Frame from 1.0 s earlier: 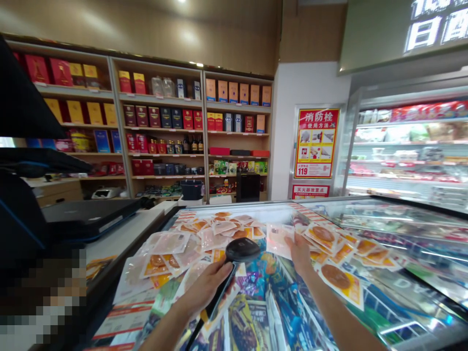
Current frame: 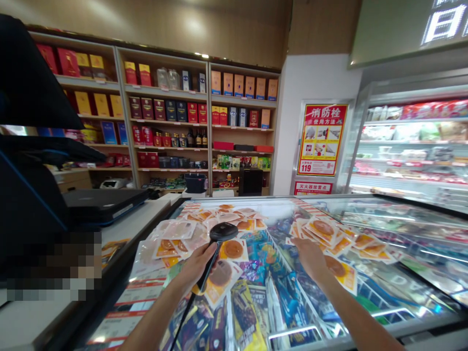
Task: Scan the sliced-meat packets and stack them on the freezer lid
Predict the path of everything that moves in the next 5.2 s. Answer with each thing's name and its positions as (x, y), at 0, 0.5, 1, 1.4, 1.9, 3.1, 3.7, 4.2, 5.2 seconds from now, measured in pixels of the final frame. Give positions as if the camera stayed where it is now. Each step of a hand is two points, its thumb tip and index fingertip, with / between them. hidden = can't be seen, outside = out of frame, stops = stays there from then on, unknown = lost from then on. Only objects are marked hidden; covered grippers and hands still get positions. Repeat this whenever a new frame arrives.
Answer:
black barcode scanner: (219, 241) (212, 244) (210, 243) (227, 245) (230, 244) (219, 240) (209, 235) (213, 234) (242, 248)
sliced-meat packet: (298, 235) (306, 245) (306, 245) (306, 245) (306, 245) hidden hidden hidden hidden
sliced-meat packet: (245, 225) (245, 225) (247, 226) (269, 227) (272, 227) (305, 239) stops
sliced-meat packet: hidden hidden hidden hidden hidden (245, 213) (245, 211) (240, 224) (275, 222)
left hand: (218, 244)/(219, 256) (212, 245)/(212, 258) (210, 245)/(210, 259) (224, 246)/(225, 262) (228, 246)/(228, 262) (218, 240)/(219, 254) (207, 238)/(210, 250) (212, 238)/(214, 250) (239, 251)/(238, 265)
right hand: (301, 246)/(289, 240) (265, 237)/(263, 229) (253, 231)/(248, 228) (278, 228)/(273, 228) (281, 229)/(276, 231) (306, 249)/(301, 243) (251, 211)/(253, 208) (240, 232)/(243, 224) (283, 231)/(282, 229)

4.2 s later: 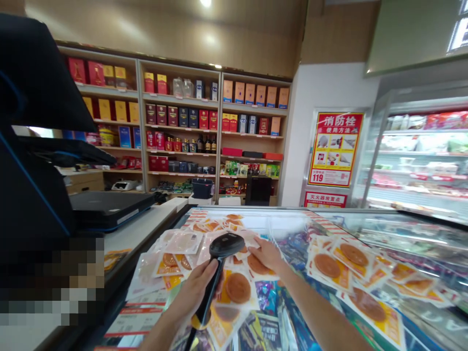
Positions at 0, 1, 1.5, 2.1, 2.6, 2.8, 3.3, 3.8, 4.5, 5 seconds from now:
black barcode scanner: (222, 254) (258, 278) (255, 272) (241, 271) (231, 274) (232, 275) (231, 273) (243, 278) (233, 266) (231, 263)
sliced-meat packet: (252, 241) (299, 246) (318, 244) (354, 270) (357, 280) stops
sliced-meat packet: (261, 264) (261, 264) (261, 264) (261, 264) (261, 264) (261, 264) (261, 273) (291, 246) (336, 244) (367, 277)
left hand: (221, 260)/(223, 274) (255, 283)/(253, 301) (254, 276)/(252, 294) (242, 275)/(239, 290) (231, 277)/(230, 294) (231, 278)/(232, 296) (229, 275)/(230, 295) (239, 284)/(239, 304) (232, 269)/(233, 284) (232, 266)/(232, 280)
right hand: (250, 248)/(253, 239) (301, 252)/(300, 249) (325, 251)/(320, 246) (351, 280)/(341, 266) (276, 273)/(273, 257) (277, 263)/(274, 258) (270, 266)/(264, 259) (301, 246)/(292, 242) (344, 251)/(340, 241) (379, 280)/(375, 273)

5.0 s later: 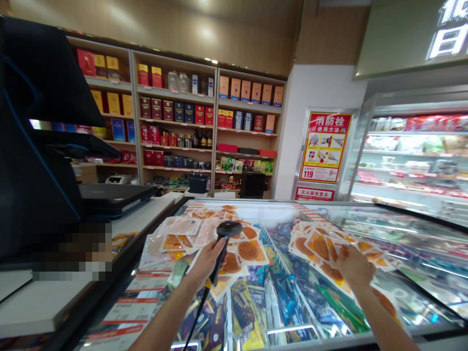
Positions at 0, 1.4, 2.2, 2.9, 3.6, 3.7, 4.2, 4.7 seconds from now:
black barcode scanner: (226, 237) (219, 241) (229, 240) (227, 237) (213, 242) (212, 243) (215, 244) (223, 242)
sliced-meat packet: (250, 251) (248, 250) (285, 230) (304, 239) (310, 240) stops
sliced-meat packet: hidden hidden (250, 252) (250, 252) (246, 251) (245, 251) (246, 250) (266, 232)
left hand: (226, 239)/(227, 250) (218, 242)/(218, 255) (227, 241)/(228, 254) (226, 238)/(227, 250) (212, 243)/(212, 257) (211, 246)/(211, 259) (214, 245)/(214, 258) (220, 244)/(221, 258)
right hand: (343, 252)/(342, 248) (255, 243)/(250, 247) (295, 224)/(288, 225) (298, 246)/(291, 241) (250, 267)/(247, 243) (249, 266)/(247, 244) (249, 261)/(243, 246) (276, 229)/(273, 227)

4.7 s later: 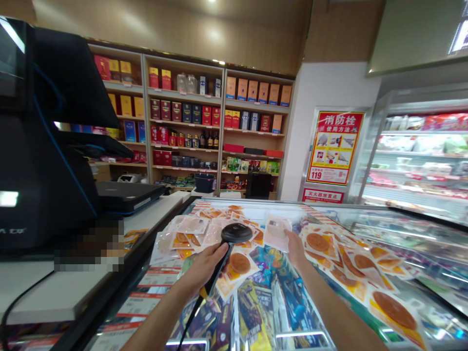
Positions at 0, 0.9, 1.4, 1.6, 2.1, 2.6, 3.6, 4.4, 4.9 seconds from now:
black barcode scanner: (232, 242) (233, 238) (222, 237) (218, 240) (217, 240) (226, 241) (242, 248) (236, 240) (231, 238)
sliced-meat packet: (277, 233) (306, 229) (315, 243) (319, 258) stops
sliced-meat packet: (239, 264) (239, 264) (239, 264) (239, 264) (236, 261) (272, 241) (285, 233) (303, 227) (300, 241)
left hand: (229, 243)/(230, 258) (233, 239)/(232, 252) (220, 239)/(220, 253) (215, 242)/(216, 257) (215, 243)/(216, 258) (223, 243)/(225, 258) (238, 249)/(238, 267) (234, 243)/(234, 256) (231, 240)/(231, 252)
right hand: (285, 231)/(281, 229) (301, 231)/(297, 221) (306, 244)/(309, 236) (283, 243)/(285, 231) (238, 278)/(233, 258) (281, 234)/(275, 233) (295, 225)/(291, 223) (305, 225)/(302, 217) (299, 248)/(289, 238)

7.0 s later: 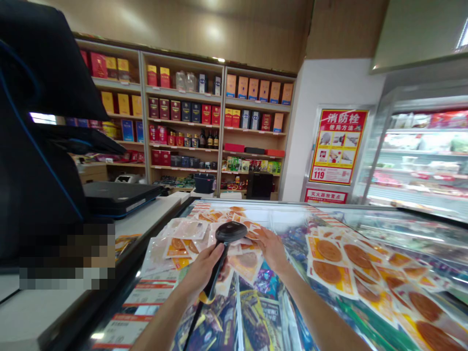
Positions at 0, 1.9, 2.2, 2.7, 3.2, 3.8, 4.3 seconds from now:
black barcode scanner: (227, 241) (238, 247) (240, 248) (254, 243) (242, 241) (238, 239) (235, 238)
sliced-meat packet: (252, 237) (272, 234) (274, 233) (282, 230) (320, 220) (334, 235) (334, 235)
left hand: (227, 244)/(225, 257) (233, 252)/(241, 262) (234, 252)/(242, 262) (250, 244)/(251, 259) (239, 242)/(242, 257) (235, 240)/(237, 256) (233, 240)/(233, 254)
right hand: (258, 240)/(251, 234) (285, 232)/(280, 236) (287, 230)/(282, 237) (295, 227)/(291, 233) (333, 223)/(330, 217) (347, 246)/(341, 246) (300, 239)/(299, 232)

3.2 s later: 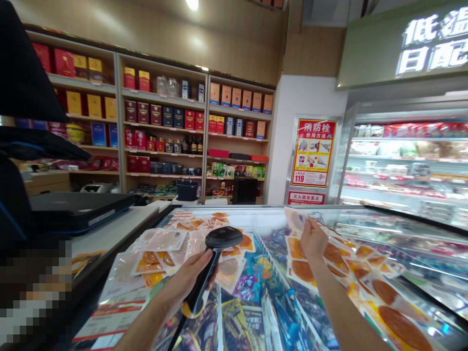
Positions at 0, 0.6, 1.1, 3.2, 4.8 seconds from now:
black barcode scanner: (219, 248) (214, 246) (211, 245) (214, 247) (188, 237)
sliced-meat packet: (296, 220) (310, 234) stops
sliced-meat packet: (246, 241) (246, 241) (246, 241) (271, 227) (280, 245)
left hand: (215, 249)/(218, 265) (211, 247)/(214, 264) (209, 247)/(208, 263) (212, 249)/(211, 266) (186, 237)/(188, 254)
right hand: (308, 222)/(306, 217) (322, 244)/(317, 244) (280, 241)/(279, 234) (281, 232)/(276, 231) (237, 234)/(238, 236)

